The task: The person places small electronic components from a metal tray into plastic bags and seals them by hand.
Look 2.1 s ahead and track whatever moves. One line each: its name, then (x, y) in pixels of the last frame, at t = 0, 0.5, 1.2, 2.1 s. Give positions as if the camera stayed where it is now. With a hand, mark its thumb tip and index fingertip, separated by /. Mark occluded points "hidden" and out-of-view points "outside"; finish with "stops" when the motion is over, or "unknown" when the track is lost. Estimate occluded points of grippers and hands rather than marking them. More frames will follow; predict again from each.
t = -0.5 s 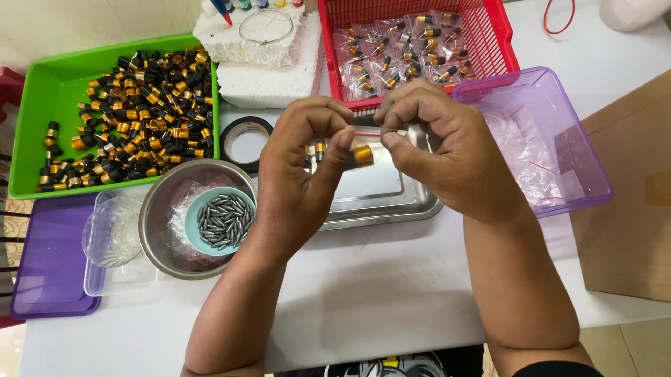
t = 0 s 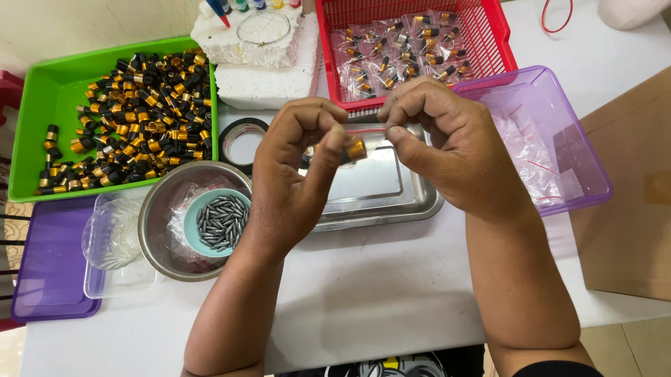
left hand: (342, 134)/(338, 132) (345, 132)/(339, 136) (339, 123)/(332, 133) (360, 138)/(357, 130)
right hand: (389, 131)/(393, 132) (405, 121)/(388, 111) (354, 172)/(347, 162) (377, 127)/(374, 128)

